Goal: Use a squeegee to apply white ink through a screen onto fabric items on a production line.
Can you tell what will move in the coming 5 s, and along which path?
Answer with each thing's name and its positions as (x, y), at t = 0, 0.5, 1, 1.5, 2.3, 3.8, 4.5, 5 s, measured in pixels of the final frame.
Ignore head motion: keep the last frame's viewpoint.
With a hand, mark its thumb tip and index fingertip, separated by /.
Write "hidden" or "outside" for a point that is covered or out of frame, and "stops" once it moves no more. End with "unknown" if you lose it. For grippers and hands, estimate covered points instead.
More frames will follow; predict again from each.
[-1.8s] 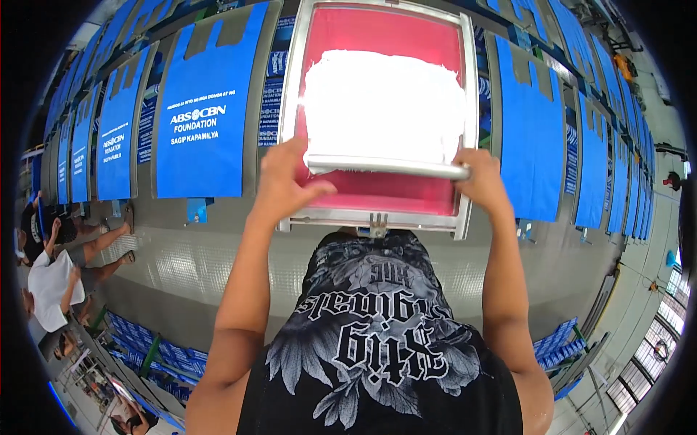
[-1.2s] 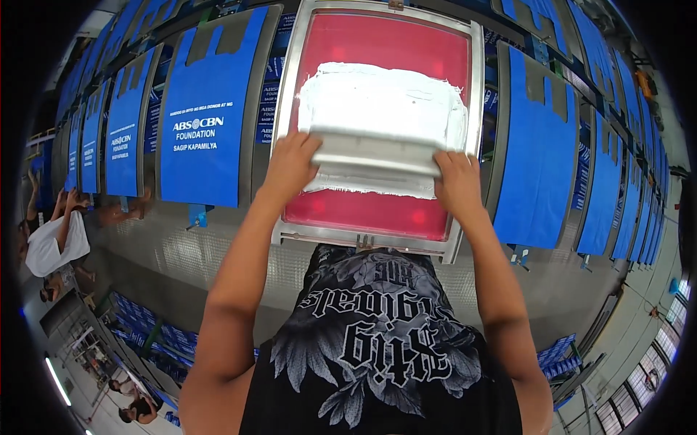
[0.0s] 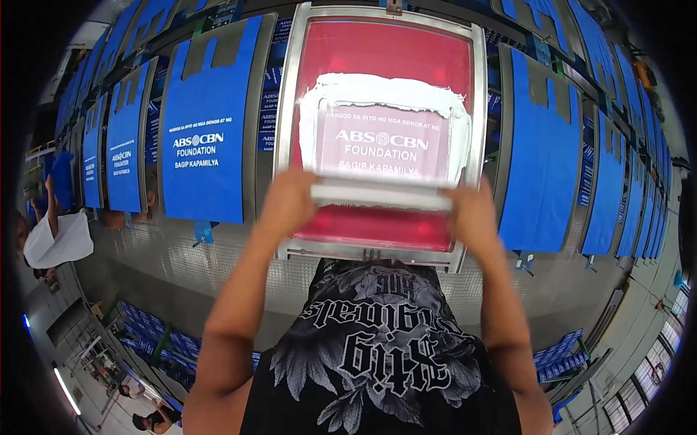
aluminum printing screen with red mesh: (381, 133) (381, 133) (378, 134) (386, 129) (379, 138) (522, 169) stops
metal-handled squeegee: (379, 192) (384, 91) (375, 74) (383, 219) (389, 159) (536, 189) (551, 181) (533, 240)
left hand: (311, 196)/(318, 180) (328, 105)/(318, 89) (374, 266)/(374, 277) (382, 267)/(377, 283) (276, 179)/(273, 170) (465, 194)/(449, 180) (515, 178)/(522, 163) (495, 245)/(507, 231)
right hand: (458, 212)/(444, 193) (455, 107)/(445, 89) (443, 87)/(428, 68) (427, 235)/(416, 222) (457, 177)/(457, 165) (573, 210)/(572, 194) (580, 195)/(577, 182) (561, 247)/(559, 236)

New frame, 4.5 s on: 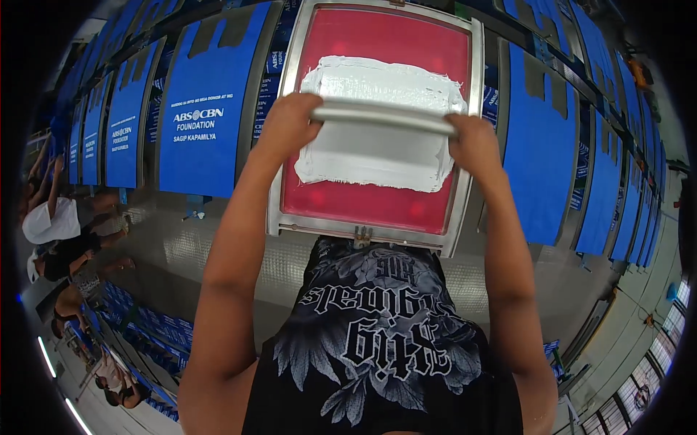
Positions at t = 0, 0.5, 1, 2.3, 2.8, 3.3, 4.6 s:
aluminum printing screen with red mesh: (379, 117) (379, 117) (379, 117) (379, 117) (380, 117) (376, 115) (528, 164)
metal-handled squeegee: (383, 119) (372, 199) (370, 187) (386, 58) (379, 72) (378, 181) (535, 185)
left hand: (317, 120)/(321, 101) (312, 202)/(318, 184) (305, 189)/(313, 174) (349, 220)/(336, 219) (372, 248)/(368, 264) (367, 238)/(357, 255) (468, 189)/(457, 178)
right hand: (459, 138)/(448, 120) (439, 214)/(429, 197) (442, 206)/(428, 186) (454, 78)/(446, 59) (442, 92)/(424, 73) (437, 198)/(432, 175) (570, 205)/(570, 194)

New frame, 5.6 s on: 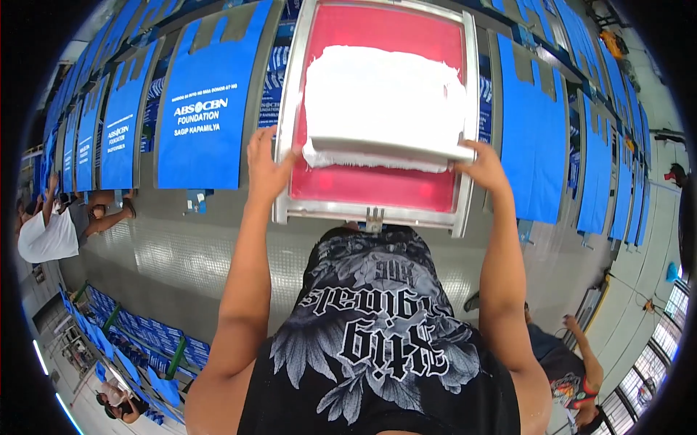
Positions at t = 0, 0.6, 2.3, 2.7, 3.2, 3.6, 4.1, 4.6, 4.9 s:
aluminum printing screen with red mesh: (381, 104) (384, 100) (384, 100) (384, 100) (380, 106) (383, 99) (382, 109) (454, 117) (520, 142)
metal-handled squeegee: (392, 150) (384, 91) (394, 80) (385, 47) (383, 56) (387, 177) (389, 135) (471, 148) (531, 172)
left hand: (297, 149)/(275, 128) (329, 103)/(334, 84) (343, 95)/(337, 79) (351, 171)/(340, 175) (383, 236)/(377, 253) (381, 227)/(374, 245) (295, 155)/(285, 157) (354, 161)/(339, 149) (458, 166)/(444, 154)
right hand: (457, 164)/(458, 146) (441, 110)/(434, 100) (455, 109)/(444, 95) (452, 65)/(443, 51) (440, 71)/(423, 56) (429, 195)/(415, 174) (456, 149)/(454, 137) (528, 169)/(526, 156) (569, 192)/(569, 182)

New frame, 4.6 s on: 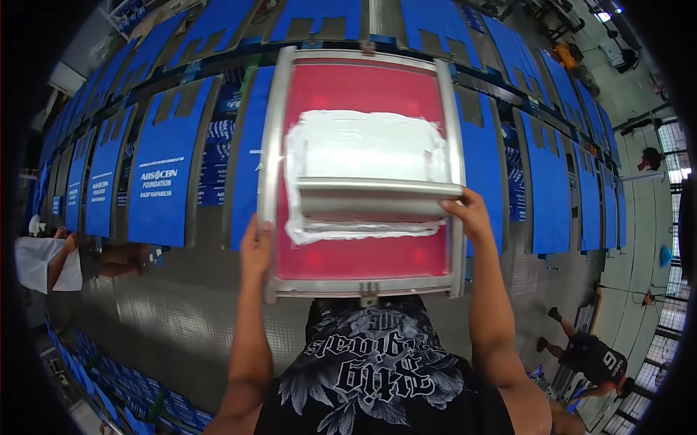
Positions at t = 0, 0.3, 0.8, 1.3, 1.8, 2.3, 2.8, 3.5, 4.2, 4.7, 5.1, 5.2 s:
aluminum printing screen with red mesh: (365, 170) (447, 181) (444, 179) (444, 178) (452, 178) (452, 178) (452, 178) (452, 178) (452, 178) (451, 180) (449, 176) (445, 178)
metal-handled squeegee: (379, 197) (462, 208) (459, 193) (460, 206) (472, 190) (464, 246) (463, 218) (462, 235) (451, 133) (455, 164) (464, 236) (466, 226)
left hand: (267, 222)/(260, 213) (371, 216)/(360, 207) (378, 208)/(364, 203) (381, 215)/(365, 205) (432, 189)/(435, 177) (421, 257)/(427, 239) (415, 225)/(418, 209) (418, 243)/(426, 229) (449, 284)/(434, 294) (463, 284)/(459, 297) (454, 280)/(446, 294) (451, 282)/(442, 296)
right hand: (443, 205)/(443, 192) (510, 219)/(509, 208) (505, 202)/(503, 191) (504, 210)/(502, 200) (511, 200)/(505, 189) (505, 250)/(499, 237) (509, 224)/(498, 212) (503, 244)/(494, 230) (499, 146)/(487, 134) (494, 178)/(480, 164) (495, 243)/(492, 227) (505, 232)/(504, 218)

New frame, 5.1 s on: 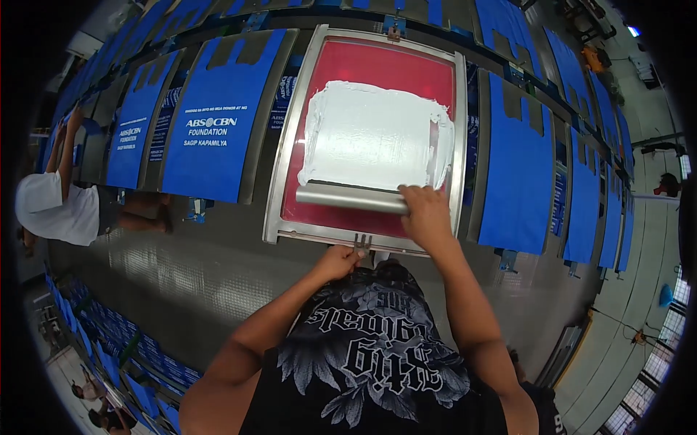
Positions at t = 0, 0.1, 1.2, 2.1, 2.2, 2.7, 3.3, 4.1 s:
aluminum printing screen with red mesh: (374, 134) (365, 135) (491, 171) (491, 175) (493, 173) stops
metal-handled squeegee: (365, 198) (371, 187) (499, 200) (495, 193) (497, 190) (495, 209) (498, 168) (498, 205)
left hand: (363, 252)/(356, 267) (358, 252)/(349, 268) (425, 189)/(415, 179) (426, 183)/(413, 178) (426, 183)/(412, 178) (430, 189)/(414, 176) (462, 172)/(470, 157) (455, 202)/(457, 187)
right hand: (410, 214)/(406, 193) (427, 203)/(428, 185) (539, 216)/(538, 206) (535, 206)/(533, 196) (536, 204)/(534, 195) (534, 221)/(534, 208) (526, 185)/(524, 174) (536, 218)/(528, 204)

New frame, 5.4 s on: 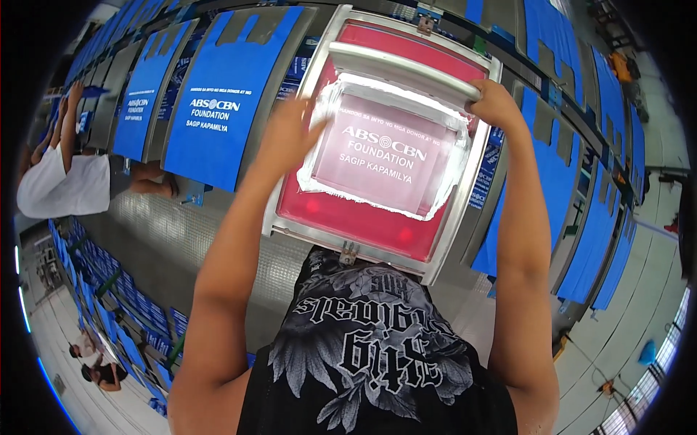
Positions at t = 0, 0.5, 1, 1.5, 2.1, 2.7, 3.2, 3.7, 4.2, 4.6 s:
aluminum printing screen with red mesh: (384, 139) (388, 140) (387, 137) (389, 144) (508, 196) (517, 198) stops
metal-handled squeegee: (405, 73) (400, 78) (366, 215) (391, 172) (512, 234) (524, 222) (521, 227) (531, 245) (516, 269) (541, 192)
left hand: (326, 118)/(314, 104) (355, 267)/(352, 276) (358, 256)/(349, 273) (284, 158)/(278, 156) (429, 212)/(419, 198) (460, 212)/(446, 201) (454, 212)/(443, 198) (503, 234)/(506, 225) (474, 271)/(489, 257) (510, 185)/(512, 172)
right hand: (469, 109)/(468, 91) (446, 98)/(435, 76) (402, 240)/(397, 217) (445, 199)/(448, 189) (549, 262)/(551, 250) (558, 246)/(558, 235) (553, 251)/(554, 241) (556, 263)/(556, 251) (543, 286)/(542, 273) (567, 217)/(564, 204)

